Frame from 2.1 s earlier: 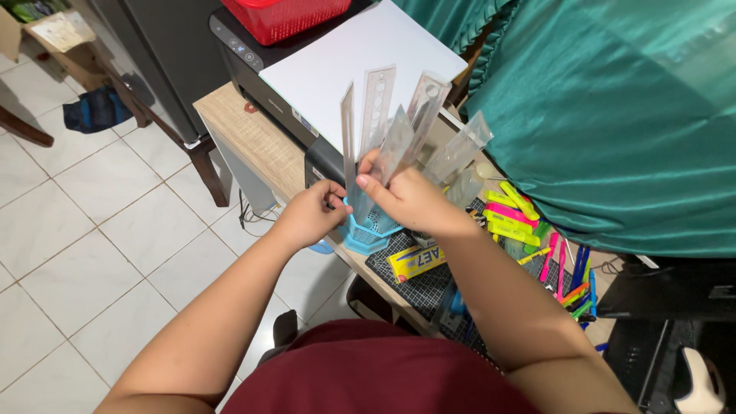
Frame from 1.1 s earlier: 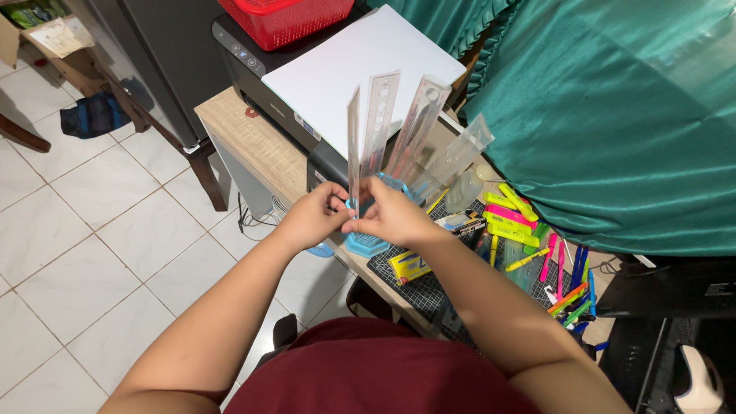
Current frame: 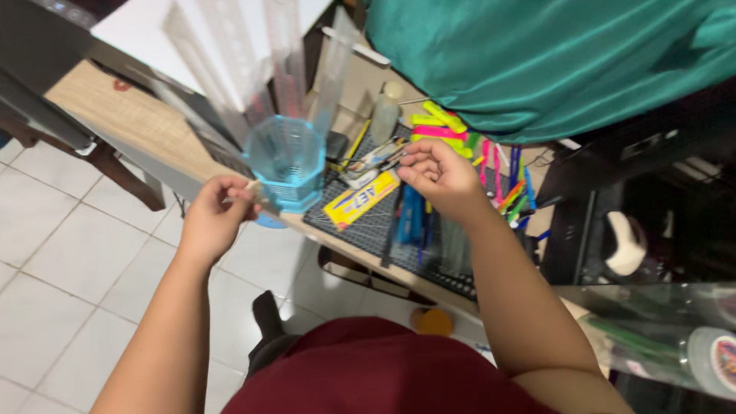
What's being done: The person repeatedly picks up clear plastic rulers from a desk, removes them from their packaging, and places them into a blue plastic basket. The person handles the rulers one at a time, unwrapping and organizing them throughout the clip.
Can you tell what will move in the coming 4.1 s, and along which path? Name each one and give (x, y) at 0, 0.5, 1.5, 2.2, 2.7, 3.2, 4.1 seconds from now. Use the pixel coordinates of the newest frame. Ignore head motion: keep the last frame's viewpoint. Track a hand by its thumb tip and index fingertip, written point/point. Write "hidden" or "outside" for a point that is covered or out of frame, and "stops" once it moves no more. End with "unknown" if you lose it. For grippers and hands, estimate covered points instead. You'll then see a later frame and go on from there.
clear sleeved ruler with green label: (454, 239) (454, 239) (481, 213) (506, 220) (456, 194) (477, 209) (438, 240)
left hand: (249, 196)/(245, 187) (373, 232)/(371, 220) (413, 225)/(413, 215) (494, 195)/(495, 202) (441, 191)/(443, 185) (390, 209)/(387, 205) (363, 258)/(363, 255)
right hand: (404, 175)/(407, 151) (498, 222)/(500, 209) (478, 217)/(502, 195) (520, 255)/(512, 220) (535, 242)/(529, 218) (587, 213)/(583, 208) (514, 219)/(514, 221)

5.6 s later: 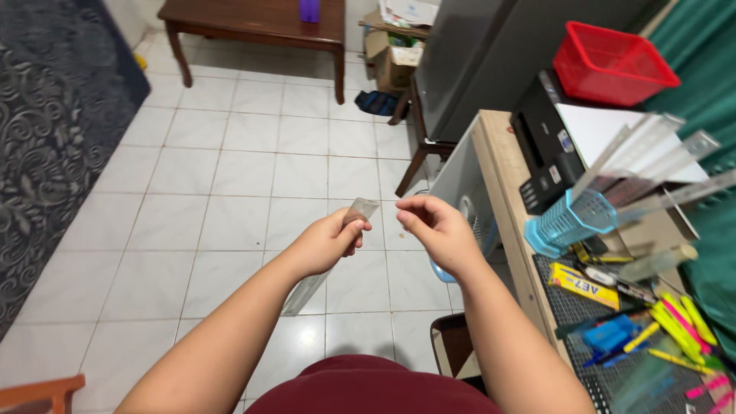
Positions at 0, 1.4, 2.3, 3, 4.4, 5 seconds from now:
clear sleeved ruler with green label: (329, 255) (136, 339) outside outside outside outside
left hand: (359, 225)/(366, 230) outside outside outside outside outside
right hand: (401, 216)/(398, 208) (197, 252)/(188, 254) (14, 400)/outside outside outside (46, 65)/(73, 66)

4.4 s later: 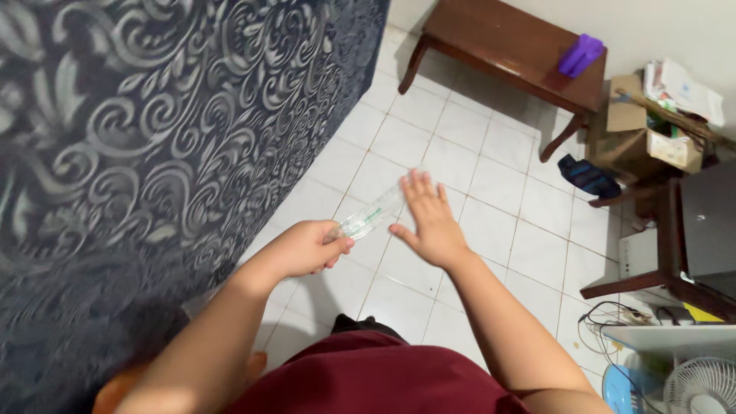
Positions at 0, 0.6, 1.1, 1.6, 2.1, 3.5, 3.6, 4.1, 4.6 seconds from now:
clear sleeved ruler with green label: (370, 216) (440, 186) (461, 209) (454, 272) (433, 321) (429, 343) (430, 344) (459, 363) (529, 331)
left hand: (352, 243)/(345, 254) (408, 195)/(413, 178) (436, 200)/(460, 192) (424, 239)/(448, 241) (415, 295)/(442, 304) (409, 303)/(435, 311) (410, 308)/(437, 317) (440, 360)/(473, 375) (520, 352)/(556, 366)
right hand: (391, 227)/(405, 178) (518, 185)/(526, 183) (523, 252)/(532, 256) (509, 349)/(520, 358) outside outside outside outside outside

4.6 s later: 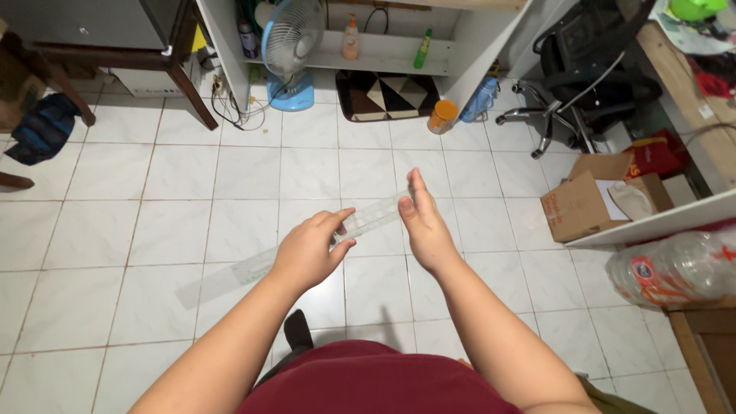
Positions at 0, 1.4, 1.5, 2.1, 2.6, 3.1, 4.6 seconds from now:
clear sleeved ruler with green label: (328, 236) (416, 52) (420, 33) outside outside outside outside
left hand: (353, 244)/(353, 211) (417, 41)/(422, 53) (418, 35)/(423, 45) outside outside outside outside
right hand: (404, 200)/(416, 173) outside outside outside outside outside outside

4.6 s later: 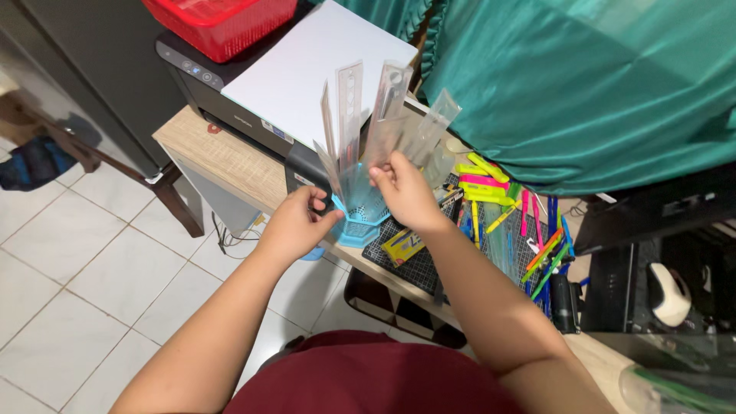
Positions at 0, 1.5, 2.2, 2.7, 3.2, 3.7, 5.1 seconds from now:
clear sleeved ruler with green label: (385, 144) (343, 156) (343, 156) (343, 156) (343, 156) (343, 156) hidden
clear sleeved ruler with blue label: (503, 241) (503, 241) (503, 241) (504, 270) (542, 268) (540, 252) (338, 387)
left hand: (342, 216)/(323, 198) (379, 266)/(370, 259) (483, 273)/(471, 266) (473, 273)/(461, 268) (495, 283)/(482, 277) (526, 304)/(520, 299) outside
right hand: (372, 170)/(381, 171) (467, 229)/(487, 219) (522, 286)/(533, 275) (504, 279)/(529, 262) (554, 275)/(548, 275) (543, 276)/(541, 280) (398, 350)/(392, 345)

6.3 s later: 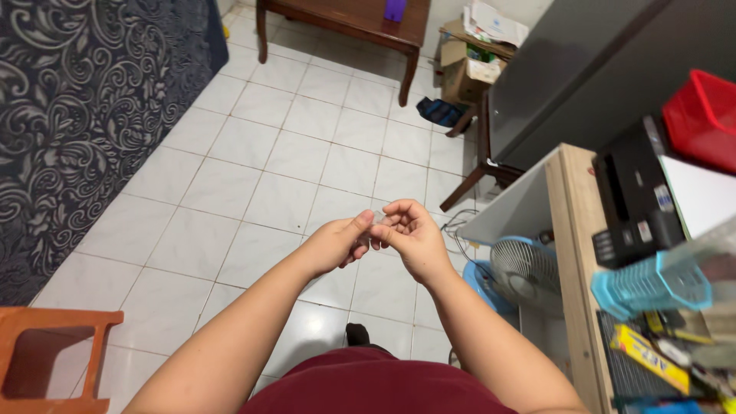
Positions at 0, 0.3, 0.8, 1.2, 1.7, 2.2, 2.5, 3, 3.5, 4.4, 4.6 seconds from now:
clear sleeved ruler with blue label: (374, 228) (345, 210) (277, 207) (213, 218) (126, 213) (43, 216) outside outside outside (105, 39) (89, 48)
left hand: (368, 210)/(373, 248) (339, 191)/(355, 206) (265, 195)/(291, 197) (194, 212)/(230, 221) (84, 251)/(125, 268) (9, 267)/(12, 255) outside outside outside (65, 25)/(87, 37) (69, 41)/(79, 55)
right hand: (379, 227)/(383, 214) (357, 204)/(357, 204) (288, 199)/(293, 193) (233, 176)/(233, 180) (170, 126)/(179, 117) (95, 141)/(86, 112) (41, 86)/(48, 81) outside (3, 10)/(12, 19) (129, 35)/(145, 47) (142, 63)/(167, 78)

